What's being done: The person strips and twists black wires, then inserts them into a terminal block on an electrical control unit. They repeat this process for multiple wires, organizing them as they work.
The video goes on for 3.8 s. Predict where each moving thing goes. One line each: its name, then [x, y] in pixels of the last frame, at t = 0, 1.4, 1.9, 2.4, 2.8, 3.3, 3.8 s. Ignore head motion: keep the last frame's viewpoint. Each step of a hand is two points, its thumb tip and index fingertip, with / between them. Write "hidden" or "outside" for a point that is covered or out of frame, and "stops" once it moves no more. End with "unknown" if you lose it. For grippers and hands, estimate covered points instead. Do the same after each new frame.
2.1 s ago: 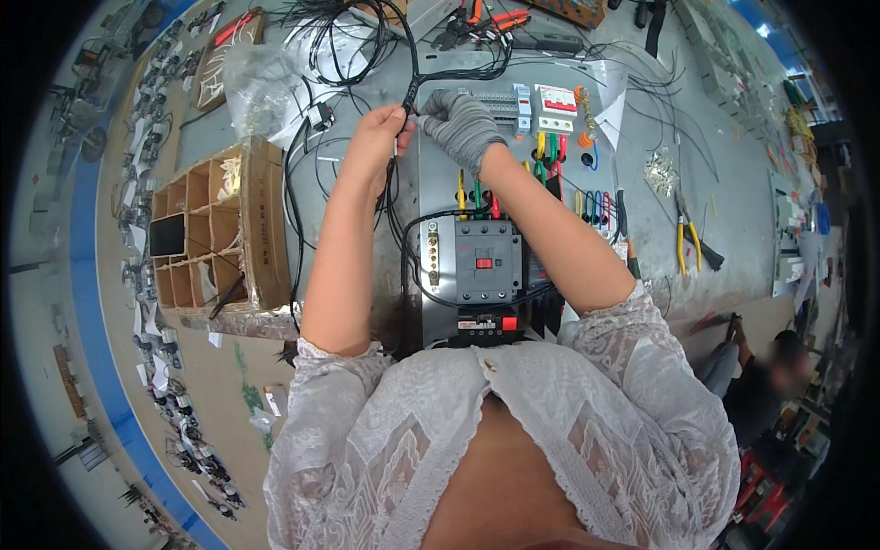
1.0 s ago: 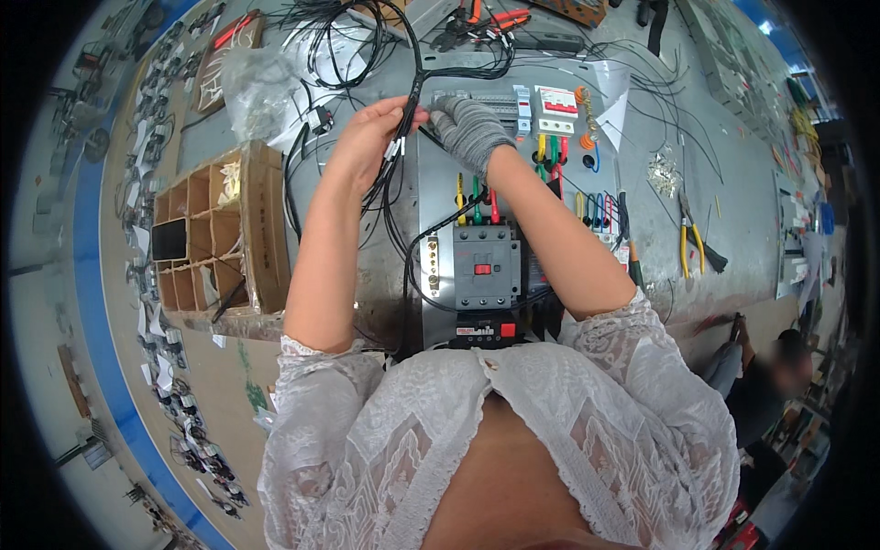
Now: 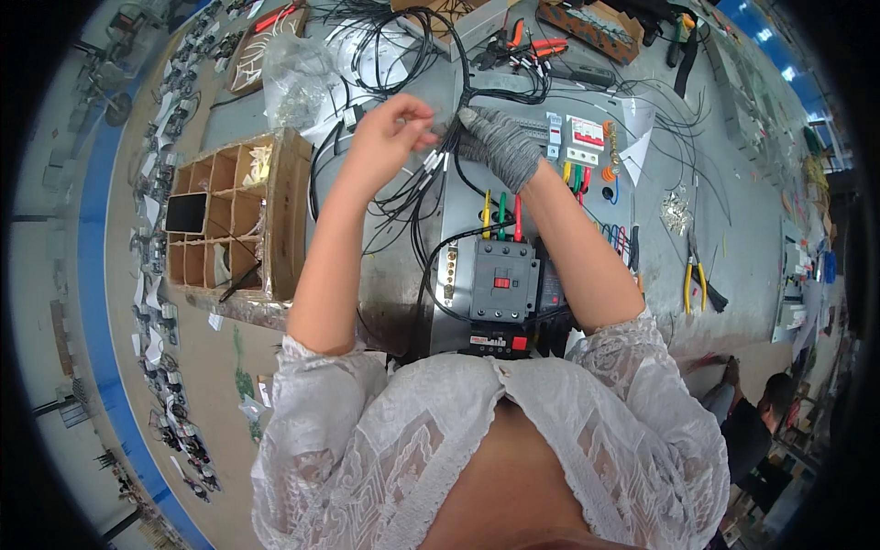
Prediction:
left hand: [423, 122]/[428, 115] [335, 205]/[344, 198] [338, 193]/[343, 189] [316, 244]/[307, 240] [436, 175]/[425, 167] [399, 149]/[399, 147] [394, 221]/[388, 219]

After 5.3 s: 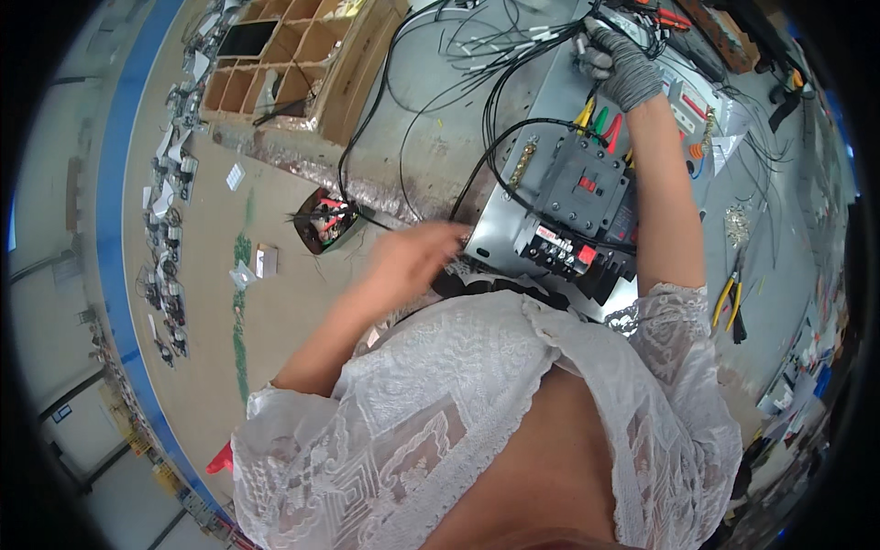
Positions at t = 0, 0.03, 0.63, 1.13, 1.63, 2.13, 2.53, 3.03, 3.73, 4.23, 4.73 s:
black wire bundle with white labels: [561, 33] [566, 32] [571, 31] [568, 31] [565, 30] [562, 16] [557, 1] outside [579, 1] outside [579, 8]
left hand: [452, 246]/[467, 230] [433, 232]/[445, 218] [288, 128]/[298, 127] [218, 135]/[222, 136] [216, 119]/[219, 116] [473, 145]/[494, 130] [504, 183]/[506, 167] [624, 339]/[635, 332] [633, 254]/[643, 248] [320, 144]/[330, 136] [304, 185]/[321, 181]
right hand: [587, 22]/[583, 27] [590, 21]/[587, 28] [599, 15]/[590, 17] [591, 14]/[588, 25] [591, 16]/[587, 25] [595, 6]/[588, 16] outside outside outside outside outside/[608, 6]

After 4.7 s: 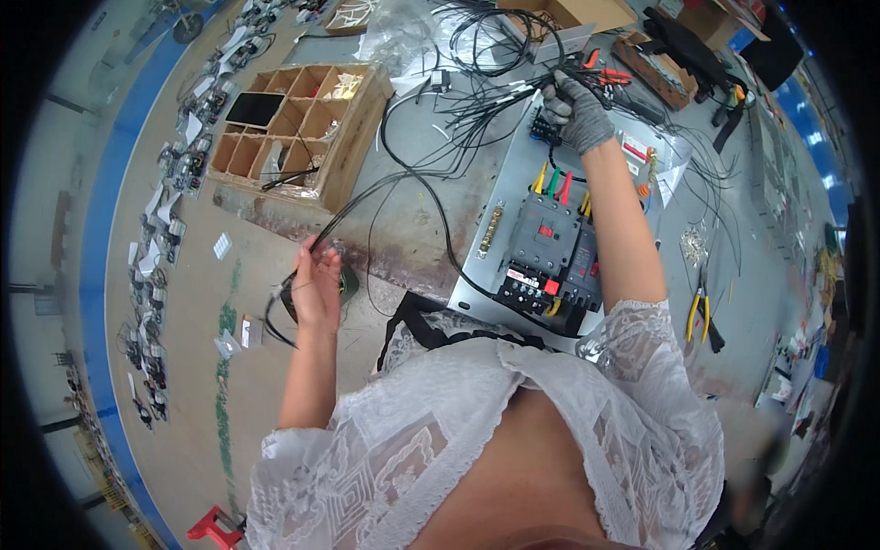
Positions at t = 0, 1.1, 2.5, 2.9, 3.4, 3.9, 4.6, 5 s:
black wire bundle with white labels: [529, 87] [531, 93] [528, 102] [523, 108] [525, 107] [532, 102] [536, 104] [529, 102]
left hand: [303, 249]/[319, 247] [478, 125]/[479, 112] [410, 92]/[393, 40] [399, 126]/[413, 80] [489, 118]/[485, 116] [396, 145]/[432, 113] [365, 196]/[364, 179] [338, 187]/[336, 185]
right hand: [558, 72]/[554, 79] [543, 86]/[536, 98] [534, 96]/[533, 109] [534, 97]/[534, 111] [539, 95]/[537, 108] [553, 93]/[547, 98] [564, 95]/[550, 97] [548, 91]/[545, 105]

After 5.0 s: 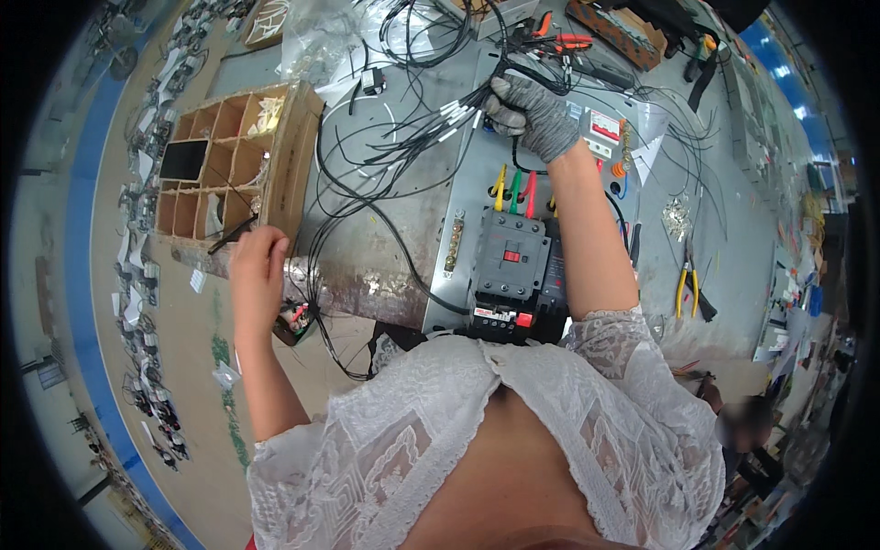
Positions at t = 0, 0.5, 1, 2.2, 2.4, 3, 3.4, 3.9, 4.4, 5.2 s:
black wire bundle with white labels: [476, 99] [468, 99] [470, 98] [475, 99] [475, 100] [487, 128] [491, 130] [487, 127] [485, 125] [481, 109]
left hand: [281, 240]/[279, 238] [451, 130]/[447, 116] [440, 110]/[437, 103] [411, 159]/[407, 121] [411, 168]/[411, 143] [450, 214]/[444, 179] [447, 153]/[450, 150] [438, 135]/[436, 138] [443, 138]/[451, 135] [457, 116]/[459, 111]
right hand: [498, 78]/[497, 95] [488, 81]/[484, 96] [483, 82]/[482, 100] [494, 78]/[494, 93] [494, 80]/[495, 98] [491, 99]/[493, 108] [496, 104]/[489, 107] [494, 107]/[487, 107] [490, 105]/[485, 106] [498, 92]/[497, 115]

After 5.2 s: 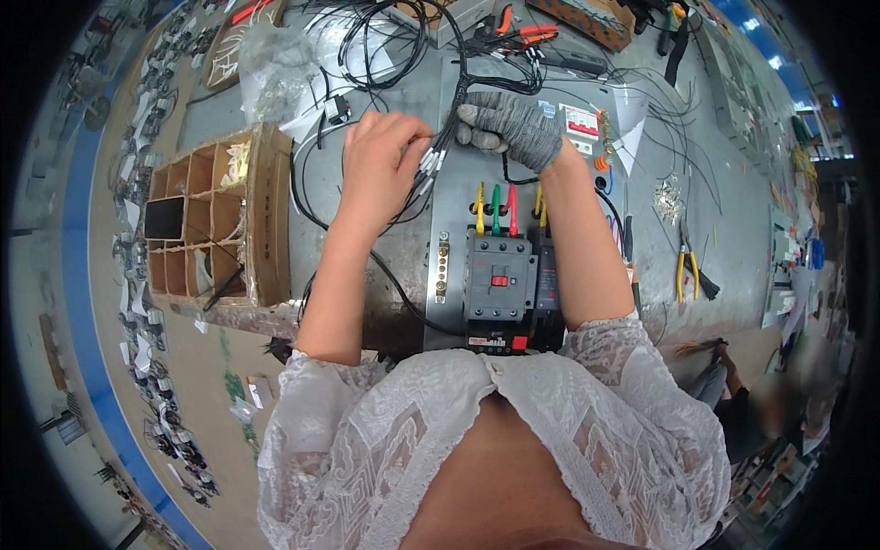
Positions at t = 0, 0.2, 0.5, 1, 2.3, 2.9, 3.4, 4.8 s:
black wire bundle with white labels: [448, 128] [449, 128] [447, 126] [439, 120] [443, 118] [441, 113] [442, 111] [449, 121]
left hand: [424, 140]/[425, 135] [429, 143]/[430, 140] [446, 147]/[440, 136] [441, 139]/[439, 143] [444, 141]/[437, 135] [439, 124]/[435, 121] [440, 122]/[437, 117] [449, 132]/[451, 136]
right hand: [463, 107]/[466, 130] [460, 110]/[468, 131] [453, 110]/[462, 130] [451, 119]/[454, 125] [449, 140]/[450, 139] [474, 129]/[471, 134] [454, 120]/[457, 110] [451, 125]/[452, 132]

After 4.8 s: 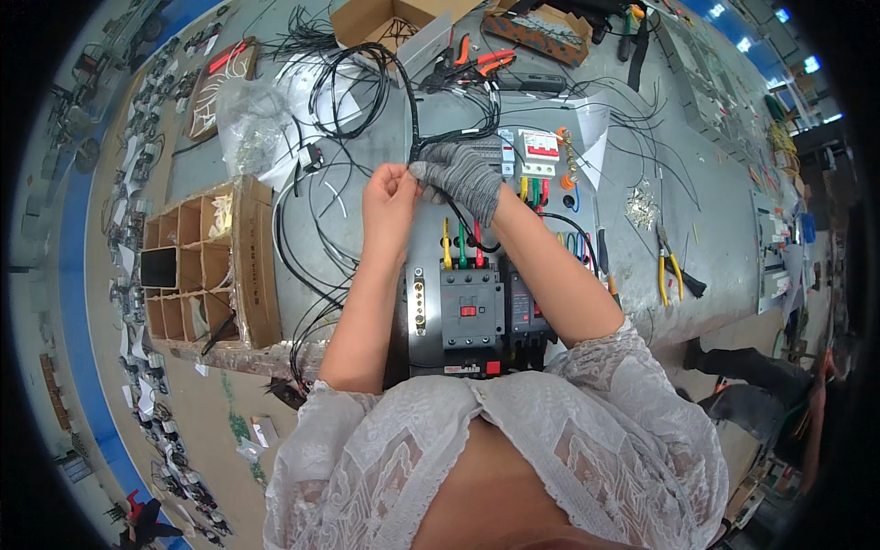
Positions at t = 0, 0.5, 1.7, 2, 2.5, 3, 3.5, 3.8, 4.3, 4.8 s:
left hand: [413, 171]/[416, 175] [402, 177]/[401, 175] [378, 178]/[385, 172] [389, 216]/[385, 208] [379, 208]/[381, 204] [374, 216]/[375, 211] [373, 212]/[374, 209] [368, 208]/[371, 212] [360, 205]/[372, 209] [359, 202]/[369, 210]
right hand: [415, 165]/[418, 171] [409, 183]/[415, 186] [418, 153]/[432, 164] [416, 157]/[427, 165] stops

